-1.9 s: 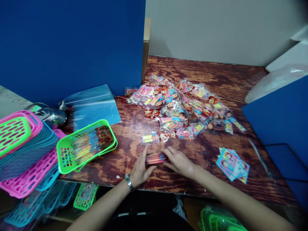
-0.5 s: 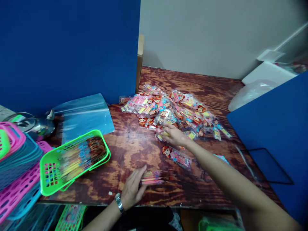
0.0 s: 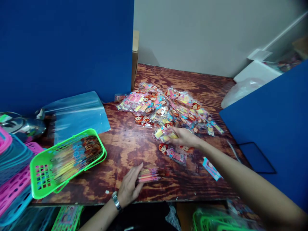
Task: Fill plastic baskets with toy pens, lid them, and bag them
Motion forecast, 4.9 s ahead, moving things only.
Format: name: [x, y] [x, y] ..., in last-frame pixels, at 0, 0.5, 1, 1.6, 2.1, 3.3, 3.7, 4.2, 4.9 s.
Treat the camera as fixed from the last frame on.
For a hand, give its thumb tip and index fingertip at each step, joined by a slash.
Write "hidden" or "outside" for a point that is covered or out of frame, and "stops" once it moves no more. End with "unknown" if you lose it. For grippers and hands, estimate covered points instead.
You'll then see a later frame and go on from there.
bundle of pink and yellow wrapped doll pens: [150, 175] [150, 175] [149, 176] [144, 176] [146, 175] [136, 154] [121, 148] [96, 147] [87, 153]
yellow wrapped doll pen: [166, 135] [161, 134] [159, 136] [138, 164] [143, 165] hidden hidden hidden hidden
left hand: [142, 180]/[142, 165] [142, 181]/[144, 167] [140, 181]/[142, 167] [139, 179]/[140, 174] [138, 183]/[142, 177] [131, 171]/[113, 156] [111, 164]/[104, 152] [88, 157]/[92, 145] [84, 159]/[91, 138]
right hand: [170, 140]/[168, 135] [166, 144]/[164, 143] [160, 143]/[158, 139] [141, 165]/[129, 152] [148, 173]/[142, 160] [139, 160]/[132, 142] [129, 154]/[115, 145] [95, 204]/[80, 172] [112, 174]/[103, 156]

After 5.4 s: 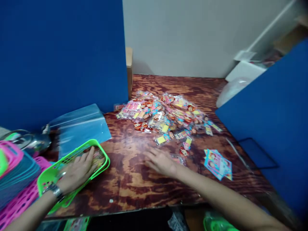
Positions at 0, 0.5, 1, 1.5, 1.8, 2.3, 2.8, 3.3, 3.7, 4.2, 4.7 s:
bundle of pink and yellow wrapped doll pens: [91, 162] [90, 163] [78, 169] stops
pink wrapped red-haired doll pen: [179, 160] [179, 160] [164, 170] hidden hidden hidden hidden hidden hidden hidden hidden
yellow wrapped red-haired doll pen: [186, 146] [170, 152] [166, 154] [165, 165] [169, 137] [144, 148] [132, 158] [130, 157] [127, 151] hidden hidden
yellow wrapped brown-haired doll pen: [164, 138] [164, 138] [164, 138] [162, 139] [158, 145] [138, 175] [147, 176] [145, 175] [144, 174] hidden hidden
bundle of mostly yellow wrapped doll pens: hidden hidden hidden hidden hidden hidden hidden hidden hidden [138, 179] [140, 170]
left hand: [95, 161]/[92, 148] [106, 168]/[107, 151] [160, 185]/[164, 171] [156, 149]/[159, 142] [159, 159]/[158, 148] [162, 197]/[160, 186] [150, 192]/[152, 183] [148, 194]/[150, 181] [147, 191]/[148, 178] [134, 191]/[135, 171] [129, 179]/[135, 162]
right hand: [149, 158]/[143, 150] [169, 151]/[165, 144] [172, 157]/[171, 151] [173, 168]/[170, 162] [175, 144]/[173, 140] [150, 154]/[149, 150] [139, 164]/[138, 159] [138, 159]/[136, 155] [133, 156]/[132, 149] [146, 184]/[139, 171] [144, 178]/[138, 161]

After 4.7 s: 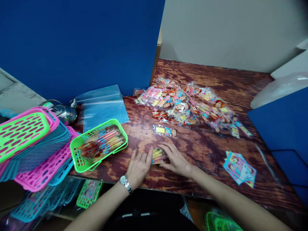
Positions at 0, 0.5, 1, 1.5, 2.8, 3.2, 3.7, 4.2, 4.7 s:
yellow wrapped brown-haired doll pen: [165, 131] [165, 131] [146, 150] [146, 150] [146, 150] [146, 150] [146, 150] [146, 150] [140, 153]
bundle of mostly yellow wrapped doll pens: [157, 156] [154, 156] [153, 161] [154, 169] [148, 174] [150, 175] [154, 184] [158, 185] [160, 187]
pink wrapped brown-haired doll pen: hidden hidden hidden [157, 126] hidden [163, 150] [156, 146] [153, 147] hidden
left hand: [145, 161]/[152, 148] [147, 158]/[152, 145] [145, 163]/[149, 158] [145, 168]/[150, 163] [141, 181]/[144, 167] [143, 179]/[146, 169] [147, 186]/[150, 174] [151, 189]/[153, 177] [152, 186]/[153, 182]
right hand: [159, 164]/[156, 148] [164, 141]/[161, 135] [174, 116]/[181, 104] [163, 141]/[161, 130] unknown

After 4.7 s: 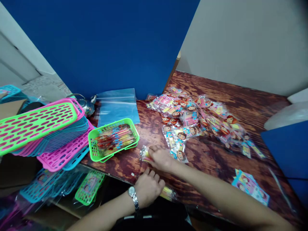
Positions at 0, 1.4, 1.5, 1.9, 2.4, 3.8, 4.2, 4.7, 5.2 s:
yellow wrapped brown-haired doll pen: [148, 155] [165, 160] [163, 160] [177, 150] [171, 138] [152, 152] hidden hidden hidden
bundle of mostly yellow wrapped doll pens: [166, 191] [164, 187] [164, 186] [160, 181] [161, 181] [154, 175] [154, 170] [158, 162] [157, 161]
left hand: [158, 188]/[158, 185] [155, 183]/[157, 182] [155, 183]/[157, 182] [151, 177]/[154, 177] [152, 177]/[153, 176] [149, 169]/[150, 166] [145, 170]/[155, 152] [150, 170]/[154, 151] [149, 170]/[154, 150]
right hand: [150, 158]/[150, 154] [165, 164]/[164, 153] [164, 165]/[162, 152] [177, 151]/[174, 151] [168, 141]/[167, 144] [157, 160]/[149, 154] [156, 162]/[148, 155] [172, 153]/[166, 149] [167, 151]/[160, 144]

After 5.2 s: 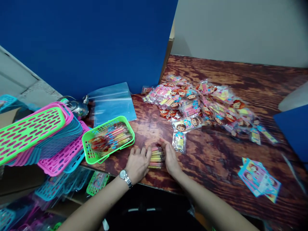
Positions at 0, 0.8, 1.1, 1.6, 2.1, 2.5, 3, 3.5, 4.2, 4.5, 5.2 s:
bundle of mostly yellow wrapped doll pens: [155, 158] [99, 128] [112, 127] [111, 138] [113, 139] [116, 135] [109, 138] stops
yellow wrapped brown-haired doll pen: [180, 137] [180, 137] [180, 137] [180, 137] [180, 137] [180, 137] [180, 137] [156, 163] [156, 159] [149, 166] hidden
small bunch of yellow wrapped doll pens: hidden hidden hidden hidden hidden hidden [168, 142] [168, 134] [170, 140] [151, 167] [173, 144]
left hand: [147, 167]/[151, 147] [96, 136]/[88, 123] [108, 134]/[104, 125] [114, 138]/[111, 125] [119, 146]/[115, 127] [118, 146]/[115, 125] [133, 160]/[140, 148] [146, 177]/[155, 172] [139, 169]/[149, 160] [134, 161]/[138, 151] [144, 165]/[147, 155]
right hand: [164, 147]/[157, 140] [102, 156]/[103, 139] [103, 160]/[107, 143] [115, 133]/[109, 125] [113, 139]/[111, 130] [178, 118]/[181, 109] [162, 145]/[160, 135] [166, 136]/[167, 133] [170, 142]/[169, 133] [155, 166]/[155, 163] [176, 144]/[171, 136]

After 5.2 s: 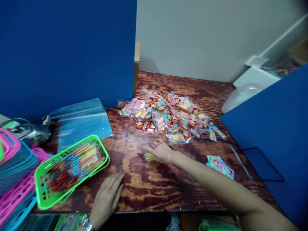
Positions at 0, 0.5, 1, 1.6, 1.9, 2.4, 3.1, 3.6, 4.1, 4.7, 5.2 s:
small bunch of yellow wrapped doll pens: [151, 156] [174, 139] [149, 162] [147, 175] [140, 181] [139, 182] [140, 182] [140, 182] [139, 183] [141, 182] [136, 186]
pink wrapped red-haired doll pen: [149, 146] [149, 146] [149, 146] [149, 146] [167, 160] [160, 159] [144, 144] [159, 130] [147, 157] [149, 141] [118, 178]
pink wrapped brown-haired doll pen: hidden hidden hidden [159, 130] [151, 139] [151, 139] [156, 131] [156, 132] [155, 134] hidden hidden
left hand: [121, 186]/[125, 174] [128, 185]/[133, 174] [146, 166]/[141, 150] [138, 182]/[142, 175] [130, 191]/[133, 182] [127, 192]/[132, 183] [127, 192]/[131, 183] [127, 192]/[131, 183] [127, 192]/[132, 184] [127, 193]/[134, 183] [129, 190]/[133, 183]
right hand: [153, 155]/[148, 148] [176, 141]/[174, 140] [151, 166]/[147, 157] [157, 140]/[157, 131] [155, 152]/[152, 143] [160, 154]/[160, 152] [147, 148]/[145, 140] [156, 132]/[157, 131] [156, 157]/[153, 153] [156, 143]/[152, 139] [132, 176]/[119, 163]

